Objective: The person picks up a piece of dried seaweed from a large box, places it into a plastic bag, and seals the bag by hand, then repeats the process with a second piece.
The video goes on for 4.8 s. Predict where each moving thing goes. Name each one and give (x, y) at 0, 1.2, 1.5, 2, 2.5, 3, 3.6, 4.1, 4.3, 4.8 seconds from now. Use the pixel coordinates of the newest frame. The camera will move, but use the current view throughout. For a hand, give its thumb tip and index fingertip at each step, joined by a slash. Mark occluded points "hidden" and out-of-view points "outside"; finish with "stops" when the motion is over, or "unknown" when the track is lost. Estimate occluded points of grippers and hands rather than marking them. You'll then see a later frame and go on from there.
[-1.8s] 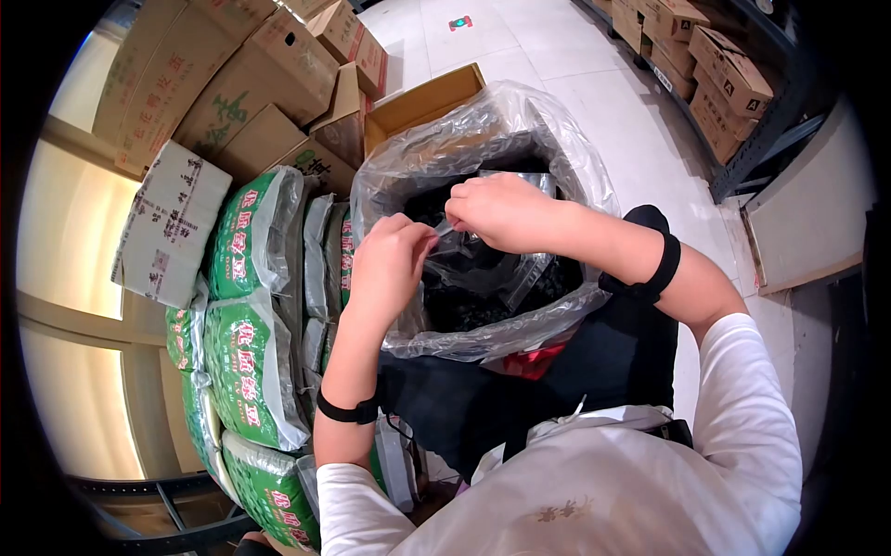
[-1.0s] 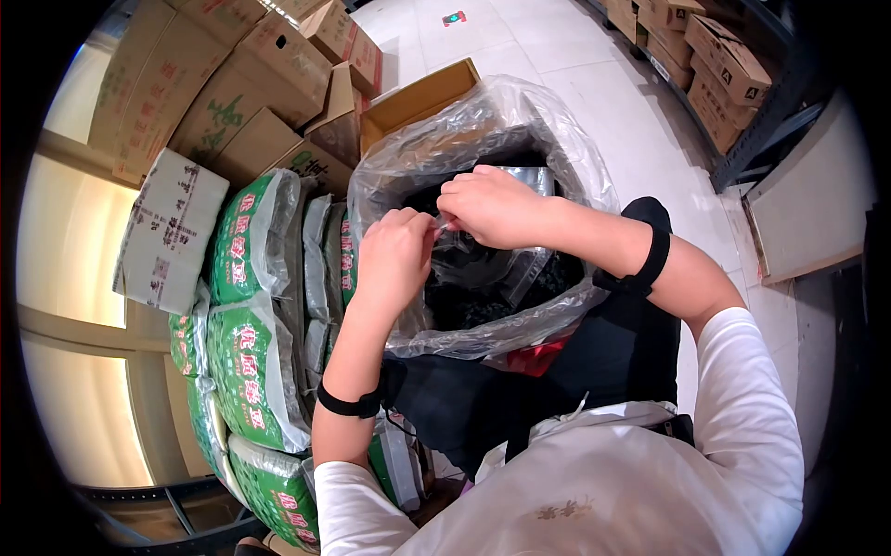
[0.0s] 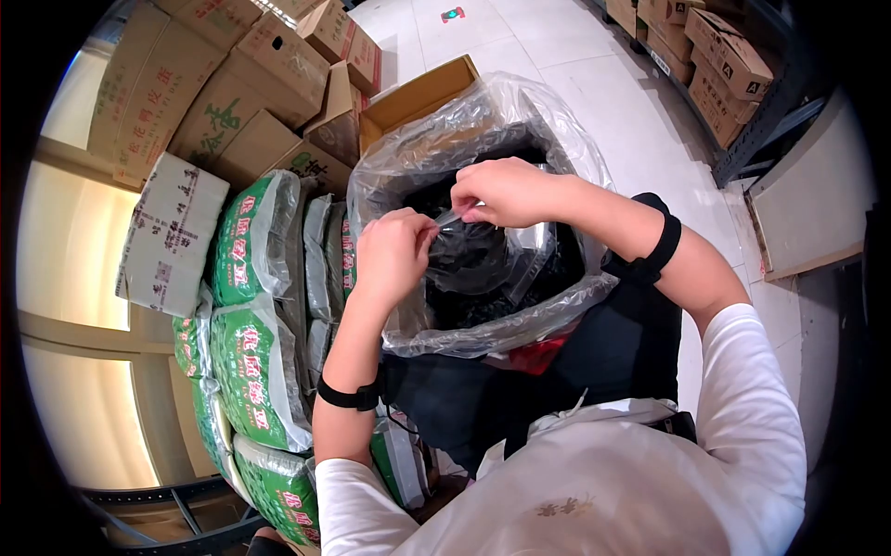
clear zip bag filled with dried seaweed: (468, 252) (473, 256) (473, 265) (486, 268) (487, 270) (490, 271) (490, 270) (487, 269) stops
left hand: (431, 229)/(430, 224) (446, 232)/(441, 229) (444, 238)/(439, 234) (462, 249)/(459, 244) (459, 246)/(455, 244) (465, 244)/(462, 241) (469, 240)/(464, 238) (470, 241)/(467, 237) (468, 240)/(464, 234) (450, 250)/(446, 247)
right hand: (469, 215)/(468, 209) (478, 223)/(481, 216) (478, 230)/(479, 224) (483, 240)/(486, 235) (483, 239)/(488, 233) (483, 242)/(487, 237) (481, 238)/(483, 234) (479, 243)/(479, 241) (479, 227)/(482, 227) (480, 237)/(479, 231)

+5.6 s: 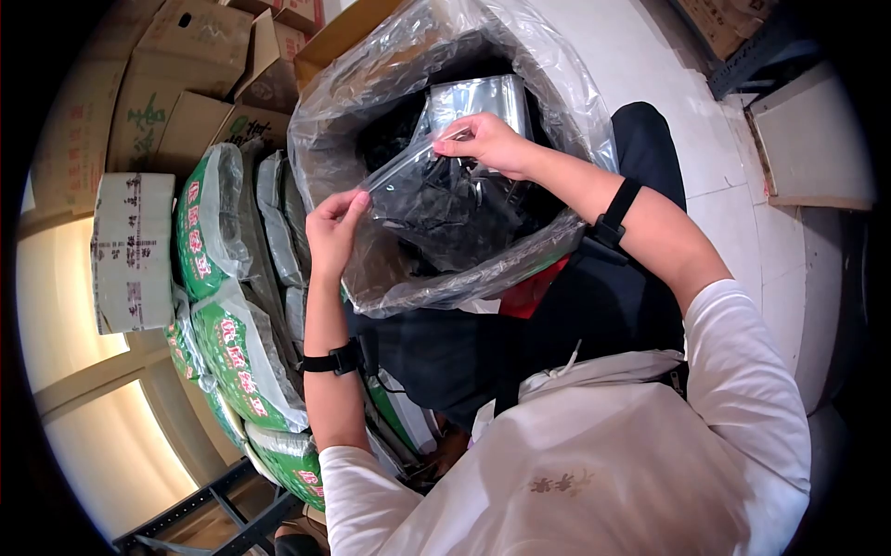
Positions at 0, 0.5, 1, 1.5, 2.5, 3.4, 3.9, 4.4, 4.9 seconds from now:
clear zip bag filled with dried seaweed: (443, 204) (405, 184) (407, 171) (391, 172) (301, 30) hidden hidden hidden hidden
empty clear zip bag: hidden hidden hidden hidden (451, 197) (433, 188) (308, 168) (445, 129) (419, 173)
left hand: (366, 197)/(359, 184) (397, 203)/(401, 195) (398, 194)/(394, 182) (346, 194)/(362, 190) (351, 235)/(340, 236) (341, 248)/(337, 239) (340, 247)/(337, 239) (347, 240)/(337, 235) (341, 225)/(307, 227)
right hand: (436, 145)/(434, 144) (443, 117)/(440, 112) (433, 185)/(428, 146) (435, 178)/(441, 153) (326, 66)/(350, 75) (492, 197)/(489, 197) (338, 82)/(339, 72) (482, 76)/(489, 74) (469, 134)/(479, 128)

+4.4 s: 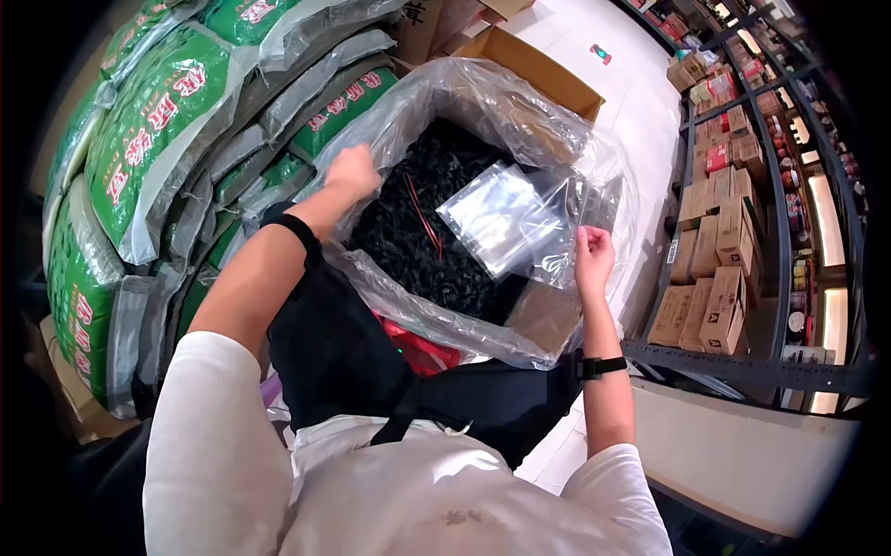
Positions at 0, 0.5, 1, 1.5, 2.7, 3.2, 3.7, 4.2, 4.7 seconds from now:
empty clear zip bag: (546, 225) (510, 226) (469, 241) (447, 215) (452, 228) (439, 231) (432, 230) stops
left hand: (369, 170)/(363, 155) (390, 160)/(371, 124) (498, 254)/(474, 254) (465, 204)/(453, 215) (461, 222)/(456, 238) (454, 254)/(443, 250) (454, 241)/(444, 244) (443, 253)/(434, 252) (438, 262)/(435, 260)
right hand: (581, 224)/(582, 226) (537, 238)/(543, 242) (487, 259)/(498, 259) (453, 213)/(467, 219) (461, 240)/(454, 241) (460, 243)/(454, 244) (461, 242)/(457, 249) (451, 258)/(459, 263) (444, 254)/(442, 263)

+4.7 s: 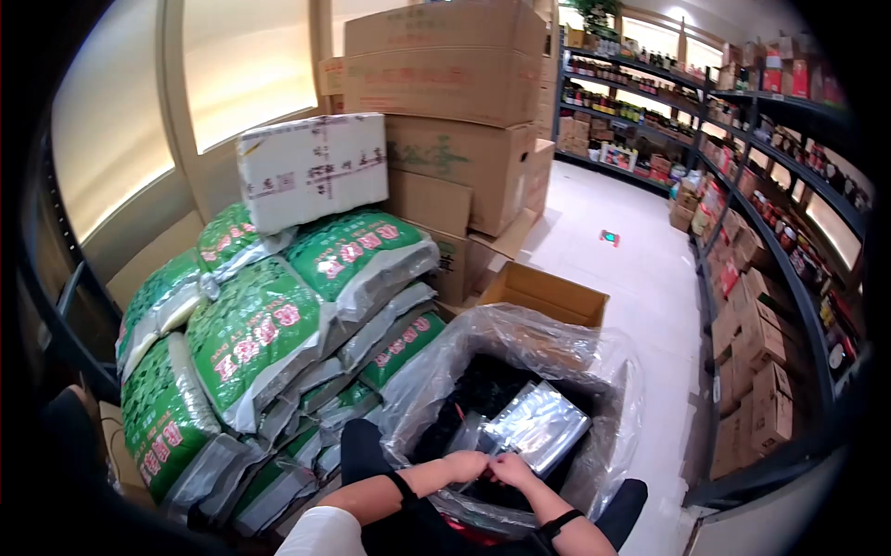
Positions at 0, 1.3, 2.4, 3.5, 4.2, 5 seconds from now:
empty clear zip bag: (475, 445) (477, 444) (495, 454) (486, 454) (493, 447) (482, 449)

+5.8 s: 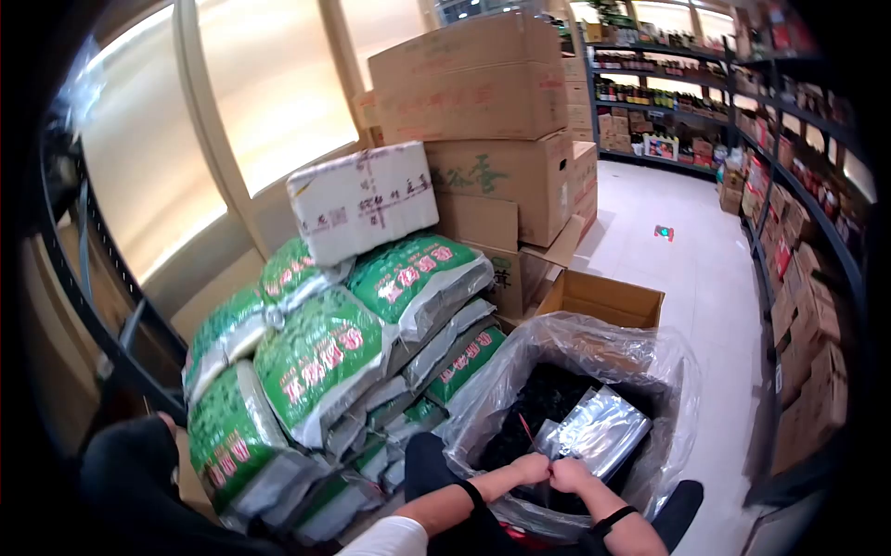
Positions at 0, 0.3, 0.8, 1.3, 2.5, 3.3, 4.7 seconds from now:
empty clear zip bag: (548, 452) (546, 447) (551, 445) (549, 448) (558, 447) (520, 445) (559, 445)
left hand: (547, 471)/(539, 472) (551, 466)/(543, 468) (553, 456)/(546, 465) (546, 462)/(540, 461) (549, 458)/(556, 420) (572, 473)/(580, 446) (514, 415)/(520, 423)
right hand: (549, 473)/(552, 472) (550, 470)/(552, 468) (551, 460)/(549, 459) (552, 463)/(554, 463) (577, 459)/(575, 443) (567, 473)/(557, 449) (619, 467)/(636, 400)

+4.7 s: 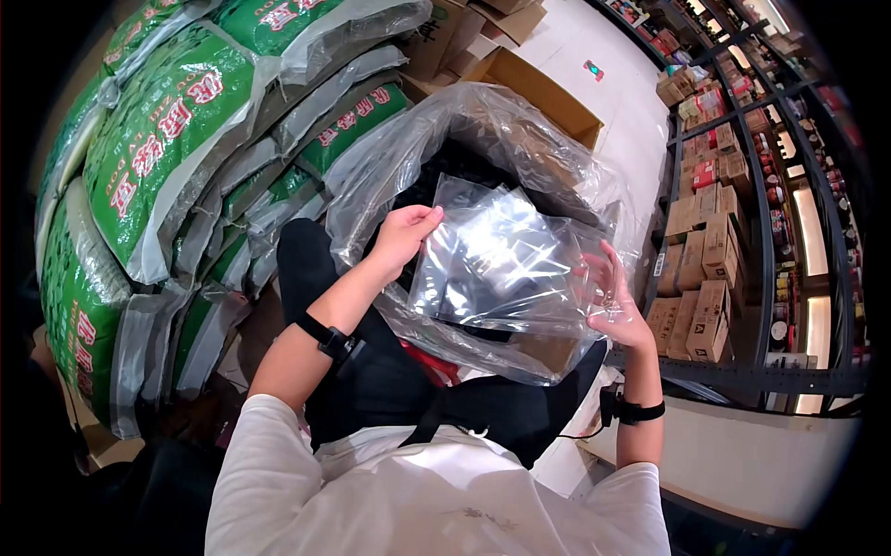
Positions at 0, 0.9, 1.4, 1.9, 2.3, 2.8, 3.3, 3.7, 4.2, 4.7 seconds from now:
empty clear zip bag: (504, 264) (524, 267) (523, 268) (589, 236) (515, 245) (504, 214) (518, 221) (479, 224) (411, 185) (407, 192)
left hand: (440, 207)/(444, 219) (444, 215)/(451, 217) (434, 227)/(433, 223) (384, 182)/(392, 186) (393, 194)/(398, 198) (396, 193)/(397, 189) (418, 187)/(397, 165) (456, 240)/(466, 201) (396, 229)/(405, 214) (405, 237)/(403, 217)
right hand: (583, 317)/(606, 239) (579, 353)/(608, 264) (581, 361)/(610, 276) (610, 307)/(620, 257) (602, 286)/(566, 272) (600, 274)/(545, 262) (606, 238)/(550, 229) (497, 215)/(474, 219) (474, 300)/(472, 294) (435, 317)/(419, 278)

